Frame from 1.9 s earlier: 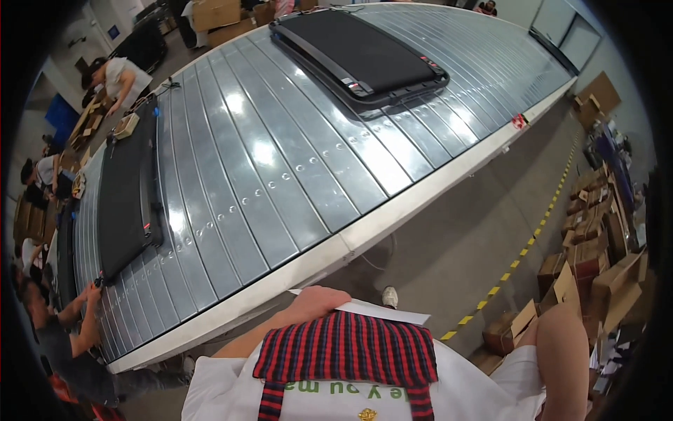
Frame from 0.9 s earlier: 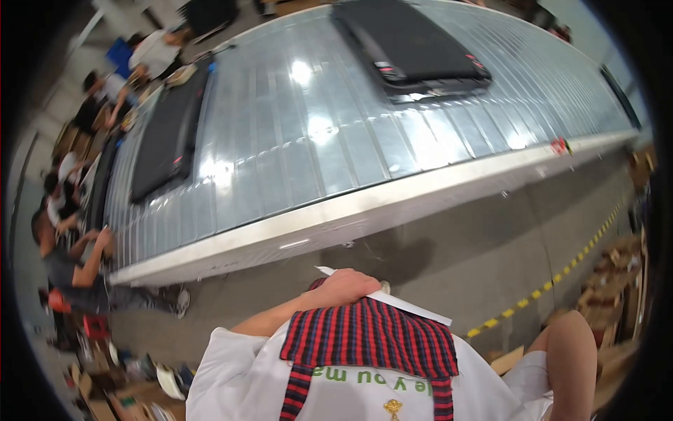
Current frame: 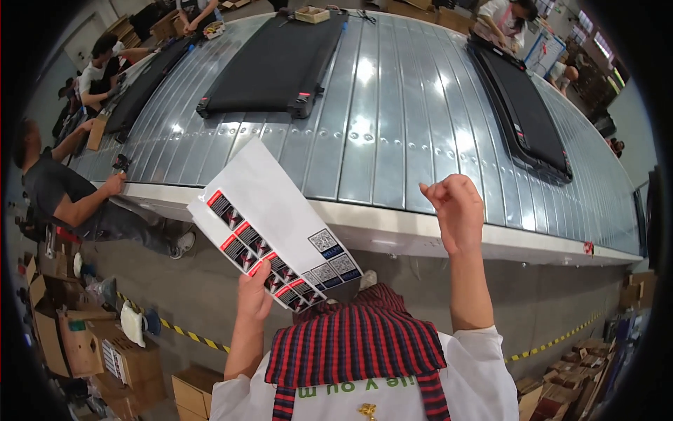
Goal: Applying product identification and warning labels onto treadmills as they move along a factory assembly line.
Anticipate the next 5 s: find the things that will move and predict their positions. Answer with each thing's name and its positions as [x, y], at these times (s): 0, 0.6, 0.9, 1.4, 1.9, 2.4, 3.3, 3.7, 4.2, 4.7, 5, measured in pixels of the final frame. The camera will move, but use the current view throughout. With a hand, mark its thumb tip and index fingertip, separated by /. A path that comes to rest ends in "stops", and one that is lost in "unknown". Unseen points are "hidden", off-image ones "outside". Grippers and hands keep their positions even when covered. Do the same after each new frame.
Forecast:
white label backing sheets: [273, 226] [267, 142] [268, 122] [224, 98] [223, 88] [225, 91] [230, 83] [231, 91] [260, 96] [269, 140] [291, 141]
red and black warning label: [223, 208] [227, 118] [236, 93] [204, 86] hidden hidden hidden [191, 89] [217, 93] [336, 81] [325, 88]
blue and white QR code label: [325, 243] [319, 146] [290, 121] [252, 91] hidden hidden hidden hidden hidden hidden hidden
left hand: [269, 262]/[267, 248] [262, 170]/[265, 163] [261, 149]/[266, 146] [215, 105]/[226, 107] [220, 92]/[231, 94] [230, 100]/[240, 105] [231, 96]/[239, 96] [233, 96]/[239, 100] [256, 99]/[264, 104] [257, 119]/[254, 123] [286, 130]/[285, 129]
right hand: [456, 182]/[450, 190] [346, 125]/[346, 113] [295, 120]/[297, 107] [240, 122]/[239, 108] [227, 99]/[234, 93] [239, 106]/[240, 100] [238, 92]/[237, 88] [229, 96]/[229, 92] [249, 114]/[249, 110] [354, 103]/[354, 105] [335, 102]/[334, 104]

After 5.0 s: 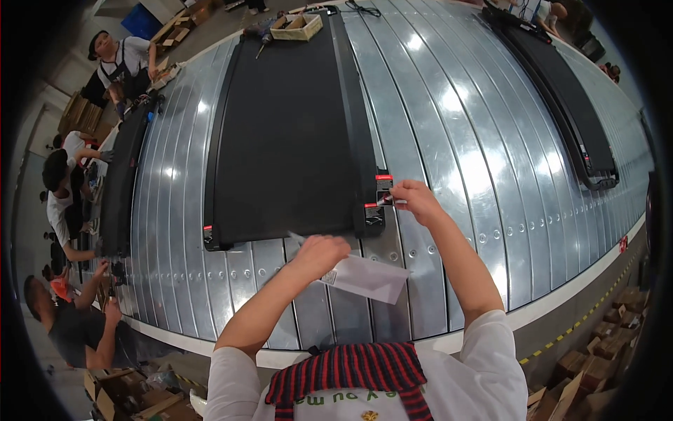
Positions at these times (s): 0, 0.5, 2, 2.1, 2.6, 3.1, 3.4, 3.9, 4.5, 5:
white label backing sheets: [355, 274] [344, 248] [346, 251] [345, 252] [345, 253] [350, 251] [286, 207] [153, 297] [113, 318] [116, 319]
red and black warning label: [385, 189] [370, 186] stops
left hand: [341, 258]/[338, 255] [348, 230]/[347, 226] [358, 228]/[353, 223] [358, 228]/[353, 222] [355, 225]/[358, 223] [349, 225]/[349, 223] [250, 233]/[259, 223] [174, 341]/[175, 304] [141, 359]/[139, 323] [147, 358]/[136, 324]
right hand: [392, 189]/[392, 192] [381, 186]/[382, 188] [383, 186]/[386, 187] [383, 186]/[386, 187] [382, 190]/[388, 189] [376, 170]/[396, 166] [366, 210]/[365, 194] [177, 320]/[179, 302] [139, 344]/[135, 329] [136, 338]/[135, 333]

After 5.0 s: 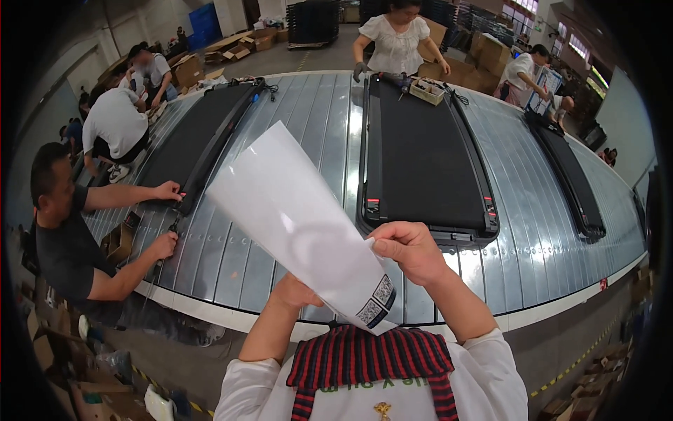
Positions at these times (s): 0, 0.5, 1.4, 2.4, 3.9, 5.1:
white label backing sheets: [305, 226] [338, 204] [350, 182] [336, 253] [352, 234] [354, 272]
blue and white QR code label: hidden [321, 250] [332, 262] [374, 191] [374, 191] [381, 194]
left hand: [327, 296]/[334, 244] [343, 234]/[342, 223] [340, 222]/[343, 217] [337, 243]/[338, 243] [356, 222]/[358, 221] [353, 256]/[353, 256]
right hand: [380, 243]/[373, 240] [337, 265]/[334, 253] [351, 254]/[346, 249] [383, 201]/[385, 204] [383, 201]/[384, 204] [386, 214]/[385, 205]

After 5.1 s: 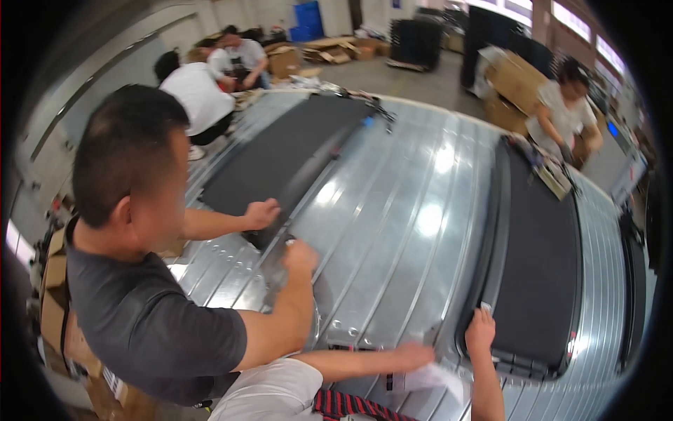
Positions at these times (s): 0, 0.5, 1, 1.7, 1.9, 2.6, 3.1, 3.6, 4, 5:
white label backing sheets: [421, 377] [366, 397] [367, 413] [355, 413] [360, 416] outside [259, 419] [235, 411] [241, 386] [175, 228]
left hand: [426, 361]/[426, 358] [345, 397]/[351, 392] [334, 406]/[338, 400] [324, 406]/[326, 400] [322, 408]/[324, 404] outside [241, 416]/[245, 412] [213, 406]/[217, 400] [216, 384]/[224, 381] [166, 240]/[177, 237]
right hand: [474, 319]/[477, 309] [466, 305]/[486, 288] [385, 379]/[394, 366] [383, 381]/[388, 368] [380, 382]/[386, 369] [379, 383]/[383, 371] [353, 380]/[355, 369] [288, 365]/[288, 358] [286, 344]/[287, 341] [198, 267]/[207, 260]

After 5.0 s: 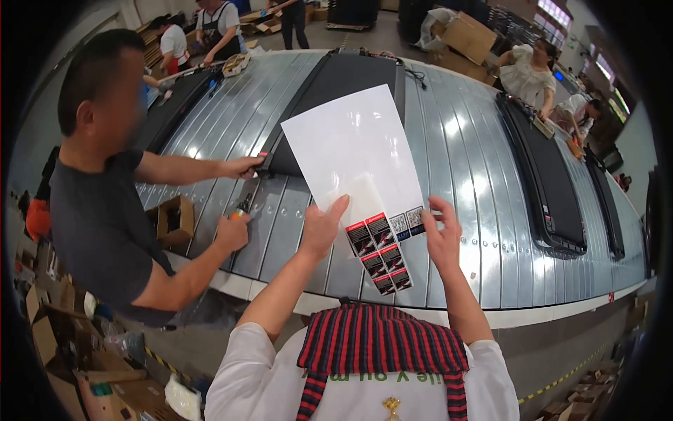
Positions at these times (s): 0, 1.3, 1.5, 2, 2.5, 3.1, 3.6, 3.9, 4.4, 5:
white label backing sheets: [357, 179] [388, 161] [377, 157] [347, 178] [338, 185] [371, 184] [344, 184] [366, 211] [391, 221] [381, 216]
red and black warning label: [379, 229] hidden hidden hidden hidden hidden hidden [360, 243] hidden hidden
left hand: [346, 200]/[348, 195] [393, 200]/[391, 201] [380, 196]/[380, 200] [364, 217]/[362, 221] [356, 221]/[354, 221] [348, 217]/[352, 217] [333, 211]/[332, 210] [348, 227]/[348, 228] [380, 239]/[378, 242] [368, 240]/[367, 239]
right hand: [421, 215]/[423, 205] [384, 224]/[386, 219] [376, 221]/[377, 220] [368, 229]/[369, 226] [358, 237]/[362, 236] [352, 227]/[352, 233] [371, 224]/[373, 225] [351, 258]/[352, 250] [379, 262]/[377, 253] [368, 261]/[368, 256]

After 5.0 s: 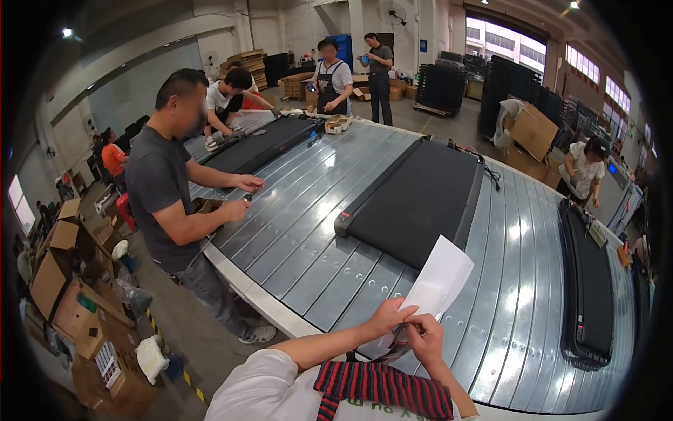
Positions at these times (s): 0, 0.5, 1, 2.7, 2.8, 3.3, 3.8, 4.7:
white label backing sheets: [431, 293] [422, 279] [434, 299] [423, 284] [424, 284] [426, 286] [427, 286] [430, 293]
red and black warning label: hidden [443, 310] hidden [452, 269] stops
left hand: [414, 310]/[413, 310] [410, 290]/[411, 288] [411, 310]/[414, 306] [422, 276]/[426, 277] [425, 275]/[429, 276] [430, 275]/[434, 275] [431, 274]/[434, 275] [434, 277]/[440, 277]
right hand: [408, 326]/[410, 322] [451, 319]/[453, 316] [464, 310]/[468, 291] [457, 268]/[457, 270] [457, 267]/[457, 269] [457, 266]/[458, 268] [459, 266]/[459, 268] [453, 271]/[460, 274]

